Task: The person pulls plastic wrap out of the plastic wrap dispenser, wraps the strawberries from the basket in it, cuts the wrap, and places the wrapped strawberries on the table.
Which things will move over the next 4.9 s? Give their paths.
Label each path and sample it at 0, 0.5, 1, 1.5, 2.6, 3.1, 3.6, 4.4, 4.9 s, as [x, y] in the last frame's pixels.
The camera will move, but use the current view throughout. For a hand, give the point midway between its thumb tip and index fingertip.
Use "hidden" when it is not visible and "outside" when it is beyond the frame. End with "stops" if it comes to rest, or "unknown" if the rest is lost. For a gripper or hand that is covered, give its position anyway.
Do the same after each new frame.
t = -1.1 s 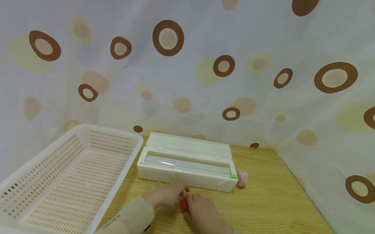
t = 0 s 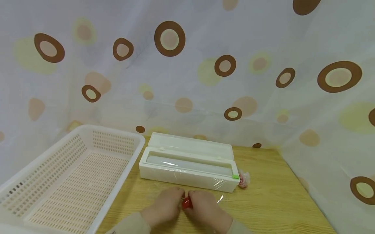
red strawberry: [187, 203] [189, 202] [190, 201] [190, 200] [190, 192] [190, 190] [191, 187] [192, 183] [194, 181]
sheet of clear plastic wrap: [189, 192] [189, 192] [191, 193] [190, 192] [190, 187] [190, 185] [191, 183] [192, 181] [193, 180]
left hand: [185, 199] [186, 196] [186, 196] [186, 195] [187, 184] [185, 183] [184, 184] [186, 180] [189, 176]
right hand: [193, 202] [195, 200] [211, 204] [199, 199] [194, 190] [197, 186] [203, 185] [206, 178] [208, 178]

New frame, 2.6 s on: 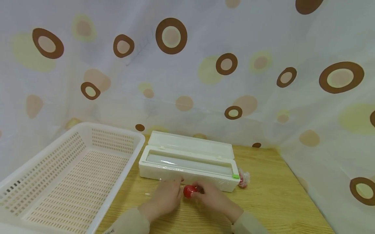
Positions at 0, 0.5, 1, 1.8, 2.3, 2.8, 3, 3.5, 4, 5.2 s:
red strawberry: [190, 191] [190, 189] [191, 186] [192, 182] [193, 180] stops
sheet of clear plastic wrap: [189, 187] [190, 184] [191, 182] [191, 180] [193, 178] stops
left hand: [187, 183] [185, 182] [184, 183] [186, 179] [189, 175] stops
right hand: [194, 189] [197, 185] [203, 184] [206, 177] [208, 178] [211, 182] [211, 183] [231, 182] [227, 181] [231, 184]

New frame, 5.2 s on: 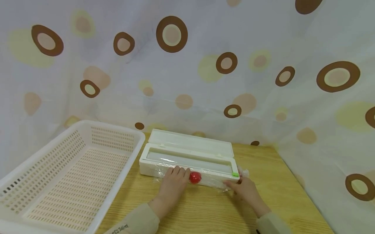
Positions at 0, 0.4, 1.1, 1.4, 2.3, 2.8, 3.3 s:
sheet of clear plastic wrap: [195, 177] [203, 181] [189, 179] stops
left hand: [189, 173] [203, 172] [237, 170] [240, 174] [237, 173] stops

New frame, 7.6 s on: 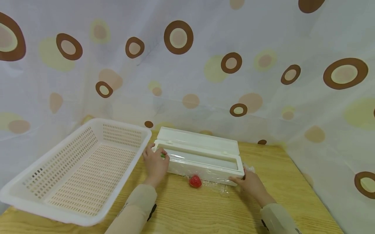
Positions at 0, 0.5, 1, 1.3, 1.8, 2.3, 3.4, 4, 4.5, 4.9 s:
red strawberry: [195, 181] [195, 181] [195, 181] [195, 181] [195, 181] [195, 181] [197, 182] [201, 179] [201, 171] [198, 164]
sheet of clear plastic wrap: [197, 180] [197, 180] [197, 180] [197, 180] [197, 180] [198, 182] [198, 181] [200, 178] [202, 173] [197, 165]
green cutter slider: [163, 155] hidden hidden hidden hidden [153, 153] stops
left hand: [172, 154] [168, 151] [167, 150] [164, 151] [172, 156] [187, 176] [193, 179] [199, 176] [204, 162] [203, 156]
right hand: [237, 168] [237, 168] [238, 168] [239, 167] [237, 169] [234, 179] [208, 181] [207, 181] [206, 177] [202, 180]

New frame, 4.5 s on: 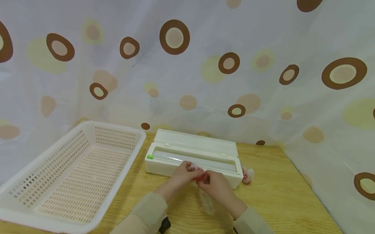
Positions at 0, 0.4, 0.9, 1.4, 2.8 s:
red strawberry: [199, 175] [196, 168] [199, 174] [201, 174] [200, 165]
sheet of clear plastic wrap: [200, 178] [195, 170] [199, 174] [201, 174] [200, 164]
right hand: [205, 180] [200, 183] [202, 178] [206, 172] [202, 162]

